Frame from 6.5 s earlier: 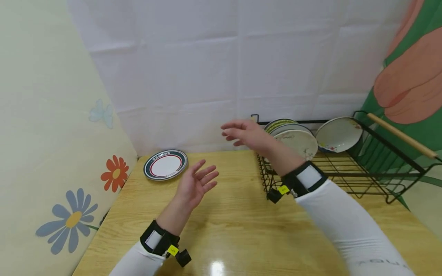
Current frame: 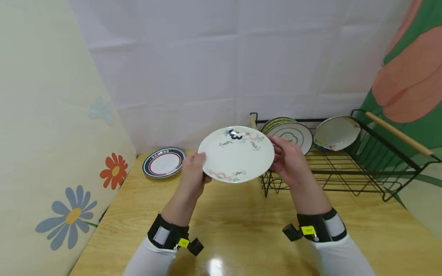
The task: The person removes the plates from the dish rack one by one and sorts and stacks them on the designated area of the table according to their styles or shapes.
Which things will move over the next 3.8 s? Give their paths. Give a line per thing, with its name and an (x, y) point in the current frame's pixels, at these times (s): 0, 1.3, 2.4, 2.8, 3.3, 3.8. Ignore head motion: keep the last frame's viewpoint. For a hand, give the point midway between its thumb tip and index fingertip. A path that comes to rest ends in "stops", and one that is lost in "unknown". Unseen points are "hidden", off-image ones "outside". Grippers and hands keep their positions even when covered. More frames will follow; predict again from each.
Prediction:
white plate with floral pattern: (236, 154) (164, 152) (163, 160) stops
left hand: (217, 151) (154, 158) (153, 168) (154, 170) (153, 171) (148, 164)
right hand: (277, 137) (203, 164) (194, 179) (194, 179) (196, 180) (195, 174)

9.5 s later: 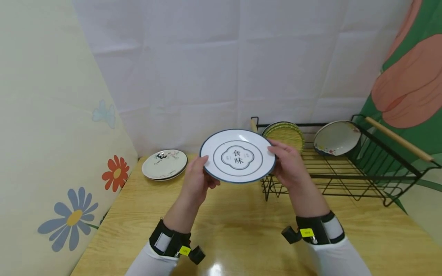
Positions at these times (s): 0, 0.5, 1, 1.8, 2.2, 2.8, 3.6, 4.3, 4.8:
blue-rimmed white plate with Chinese characters: hidden (235, 155) (227, 150) (169, 135) (163, 150) (160, 162) (164, 163) stops

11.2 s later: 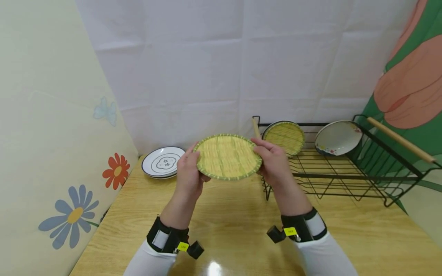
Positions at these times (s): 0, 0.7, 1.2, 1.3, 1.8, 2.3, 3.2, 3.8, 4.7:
yellow woven-pattern plate: (227, 157) (219, 144) (215, 142) (217, 147) (219, 162) (220, 165) stops
left hand: (210, 146) (203, 135) (205, 137) (206, 142) (209, 157) (211, 165) (211, 166) (208, 159) (231, 161)
right hand: (262, 142) (253, 132) (245, 136) (245, 141) (249, 159) (248, 163) (248, 165) (245, 156) (253, 122)

